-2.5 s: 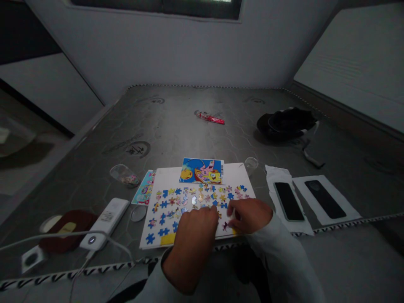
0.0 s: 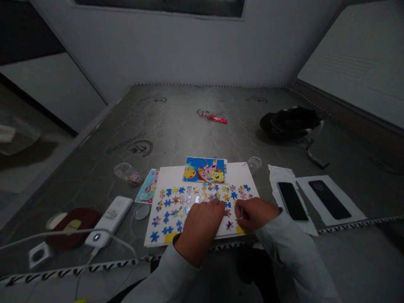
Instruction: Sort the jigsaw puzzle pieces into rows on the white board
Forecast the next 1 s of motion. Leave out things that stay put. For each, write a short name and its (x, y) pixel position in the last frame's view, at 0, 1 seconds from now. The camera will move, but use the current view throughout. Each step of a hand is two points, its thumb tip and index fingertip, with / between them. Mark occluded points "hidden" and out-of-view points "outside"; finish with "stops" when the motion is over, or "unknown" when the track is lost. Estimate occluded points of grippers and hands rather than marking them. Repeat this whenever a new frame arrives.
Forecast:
left hand: (218, 212)/(221, 212) (205, 255)/(211, 256)

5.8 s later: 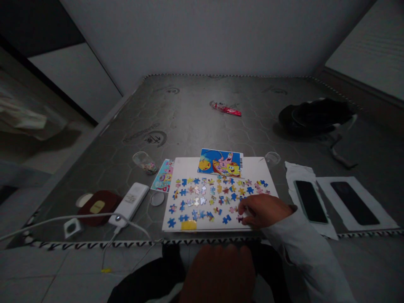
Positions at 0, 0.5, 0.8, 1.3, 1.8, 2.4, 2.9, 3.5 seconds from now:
right hand: (246, 222)/(240, 214) (246, 221)/(242, 213) (246, 221)/(241, 213) (267, 202)/(267, 199) (271, 200)/(269, 200) (273, 202)/(270, 201) (267, 202)/(264, 203) (244, 218)/(241, 211)

